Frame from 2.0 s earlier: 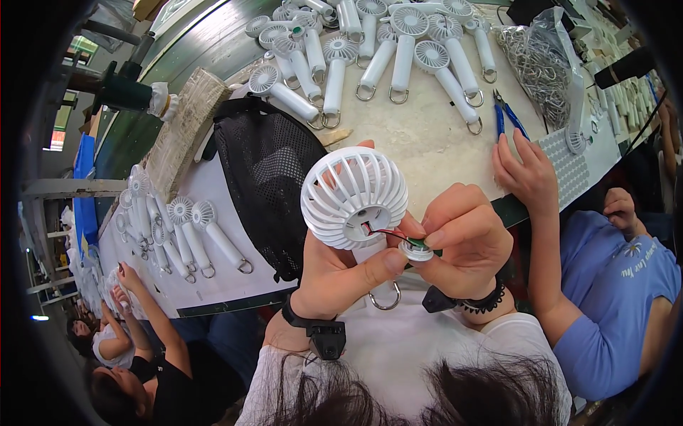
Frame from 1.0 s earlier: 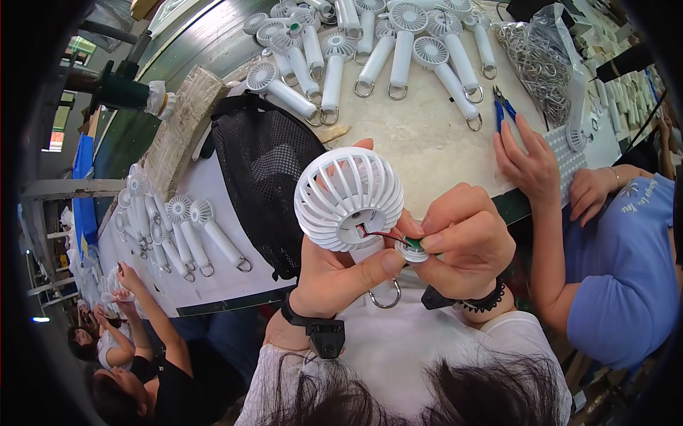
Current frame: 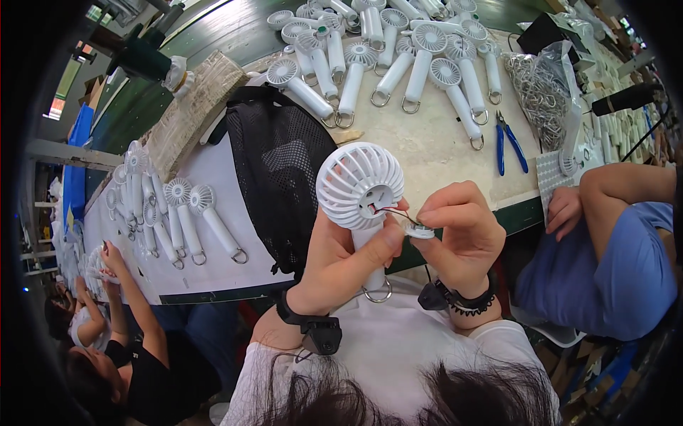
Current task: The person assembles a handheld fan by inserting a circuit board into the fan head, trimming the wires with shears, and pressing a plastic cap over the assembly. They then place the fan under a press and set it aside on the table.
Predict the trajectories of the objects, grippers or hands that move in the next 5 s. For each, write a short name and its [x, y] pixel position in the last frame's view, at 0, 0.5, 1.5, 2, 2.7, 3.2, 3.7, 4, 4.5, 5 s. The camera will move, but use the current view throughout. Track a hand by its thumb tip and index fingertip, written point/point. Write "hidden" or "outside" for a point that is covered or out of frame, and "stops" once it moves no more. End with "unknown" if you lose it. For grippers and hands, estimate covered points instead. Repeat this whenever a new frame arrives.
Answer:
white handheld fan: [362, 200] [346, 205] [293, 231] [256, 312] [273, 322] [275, 318] [279, 315] [285, 311] stops
round white cap with green circuit board: [419, 231] [416, 238] [346, 235] [292, 273] [283, 270] [281, 265] [284, 262] [285, 260] stops
blue-handled wire shears: [507, 142] [507, 142] [505, 146] [476, 231] [360, 272] [354, 268] stops
left hand: [398, 237]/[373, 166] [373, 235]/[347, 165] [345, 234]/[252, 156] [279, 290]/[189, 248] [292, 279]/[244, 317] [293, 274]/[248, 312] [297, 284]/[254, 310] [298, 283]/[262, 309] [297, 275]/[262, 301] [299, 280]/[264, 301]
right hand: [411, 239]/[423, 216] [409, 243]/[427, 227] [504, 161]/[513, 133] [478, 239]/[449, 198] [406, 280]/[366, 236] [407, 280]/[365, 235] [414, 273]/[368, 232] [414, 272]/[368, 227] [410, 271]/[368, 227] [407, 271]/[372, 237]

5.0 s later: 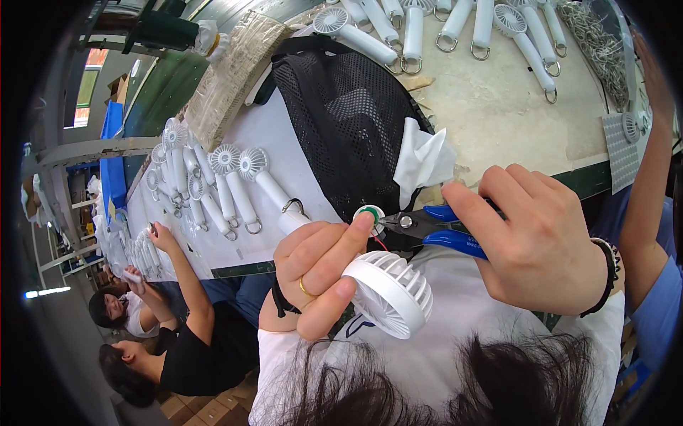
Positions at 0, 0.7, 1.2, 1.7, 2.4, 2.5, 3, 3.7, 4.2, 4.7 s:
white handheld fan: [370, 283] [356, 287] [354, 293] [353, 299] [297, 250] [296, 244] [302, 232] [316, 229] [342, 227] [347, 224]
round white cap with green circuit board: [368, 220] [368, 225] [372, 230] [377, 239] [380, 246] [379, 247] [379, 241] [376, 241] [384, 243] [383, 247]
blue-handled wire shears: [441, 226] [439, 230] [443, 232] [449, 231] [475, 217] [467, 219] [451, 223] [462, 232] [446, 234] [448, 227]
left hand: [378, 246]/[343, 277] [368, 249]/[329, 271] [369, 257]/[317, 276] [366, 272]/[312, 279] [368, 250]/[326, 206] [376, 252]/[320, 199] [379, 246]/[322, 192] [371, 251]/[308, 200] [383, 250]/[321, 199] [385, 255]/[327, 200]
right hand: [499, 234]/[466, 194] [498, 226]/[467, 190] [500, 225]/[471, 184] [501, 221]/[466, 183] [510, 207]/[483, 160] [498, 216]/[475, 164] [496, 214]/[458, 169] [470, 210]/[425, 205] [458, 225]/[416, 208] [475, 205]/[425, 205]

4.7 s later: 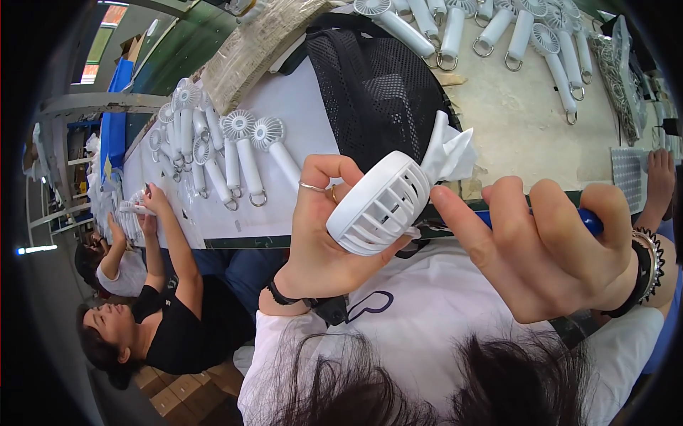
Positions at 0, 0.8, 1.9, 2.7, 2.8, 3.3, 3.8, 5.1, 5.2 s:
white handheld fan: [378, 204] [337, 231] [348, 276] [343, 257] [345, 258] [361, 268] [339, 259] [357, 295] [360, 293]
round white cap with green circuit board: [411, 232] [406, 248] [413, 249] [407, 243] [408, 245] [416, 248] [406, 246] [428, 264] [429, 261]
blue-handled wire shears: [482, 219] [494, 218] [488, 230] [473, 228] [472, 229] [476, 231] [533, 148] [538, 142] [538, 142]
left hand: [410, 241]/[361, 176] [396, 251]/[339, 196] [364, 250]/[331, 226] [396, 250]/[356, 233] [393, 246]/[356, 229] [372, 241]/[349, 229] [407, 234]/[353, 212] [425, 275]/[346, 244] [416, 288]/[339, 240]
right hand: [508, 203]/[466, 195] [539, 218]/[503, 171] [504, 225]/[495, 181] [498, 236]/[482, 184] [498, 234]/[482, 183] [502, 236]/[480, 185] [546, 169]/[545, 130] [441, 261]/[451, 246] [441, 259]/[451, 244]

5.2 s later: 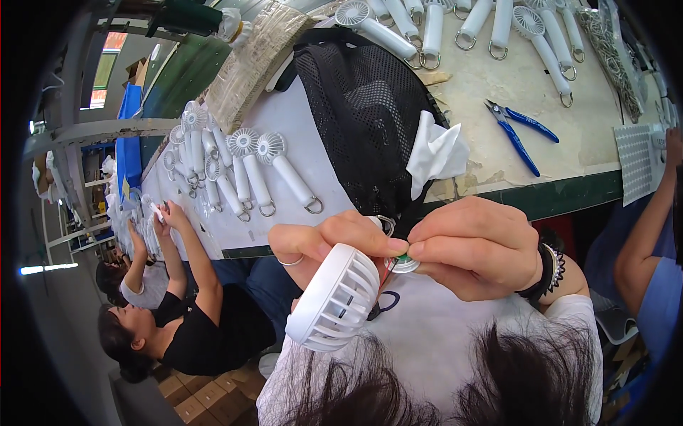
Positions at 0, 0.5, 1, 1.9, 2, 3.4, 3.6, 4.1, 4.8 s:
white handheld fan: [336, 292] [362, 185] [398, 168] [416, 173] [416, 173] [424, 176] [421, 174] [418, 177] [417, 179]
round white cap with green circuit board: [402, 262] [417, 189] [459, 175] [456, 233] [457, 231] [443, 221] [441, 223] [434, 222] [436, 204]
left hand: [389, 287]/[317, 246] [418, 204]/[397, 158] [417, 181]/[408, 143] [437, 190]/[417, 149] [436, 190]/[418, 149] [424, 197]/[417, 155] [422, 197]/[414, 155] [421, 207]/[410, 154] [433, 218]/[411, 155]
right hand: [421, 259]/[421, 244] [429, 201]/[426, 178] [453, 195]/[449, 161] [455, 232]/[458, 240] [456, 231]/[458, 239] [446, 221]/[449, 217] [442, 225]/[446, 226] [443, 225]/[442, 220] [440, 213]/[439, 193]

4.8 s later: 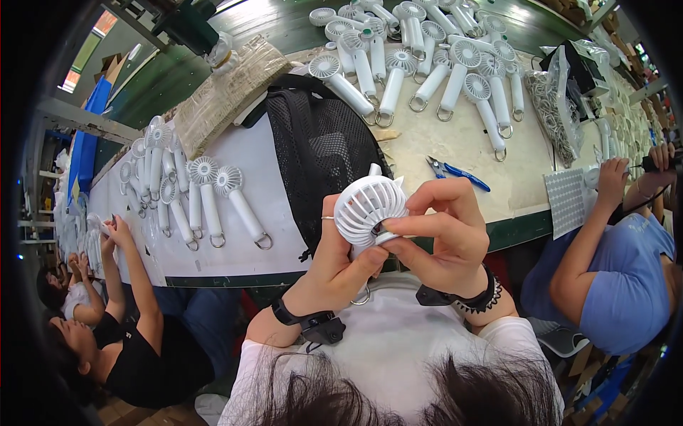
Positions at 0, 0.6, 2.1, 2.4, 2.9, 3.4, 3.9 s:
round white cap with green circuit board: [386, 236] [383, 233] [368, 245] [373, 247] [375, 237] [378, 211] [379, 216]
left hand: [382, 249]/[365, 197] [381, 242]/[366, 201] [361, 251]/[360, 209] [364, 254]/[361, 209] [367, 243]/[356, 207] [374, 225]/[363, 195] [376, 232]/[359, 202]
right hand: [388, 245]/[390, 226] [389, 237]/[391, 217] [379, 248]/[392, 240] [380, 247]/[392, 203] [376, 243]/[372, 182] [378, 216]/[371, 160] [374, 224]/[367, 167]

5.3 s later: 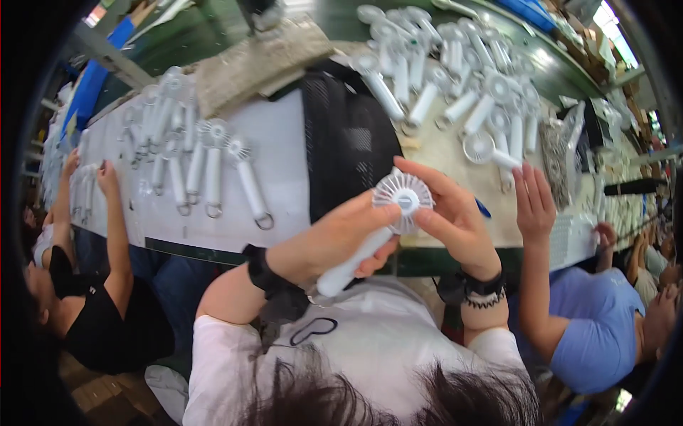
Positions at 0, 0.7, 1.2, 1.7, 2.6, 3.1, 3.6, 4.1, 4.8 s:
white handheld fan: [386, 219] [326, 160] [279, 96] [292, 66] [287, 68] [277, 67] [268, 74] [277, 78] [297, 87]
round white cap with green circuit board: [406, 201] [349, 137] [278, 75] hidden hidden hidden hidden hidden hidden
left hand: [396, 207]/[403, 212] [312, 208]/[327, 204] [273, 112]/[293, 118] [289, 79]/[309, 84] [279, 88]/[299, 92] [268, 86]/[287, 88] [258, 89]/[275, 92] [247, 92]/[256, 90] [271, 116]/[298, 124]
right hand: [415, 218]/[399, 164] [334, 148]/[317, 113] outside unknown

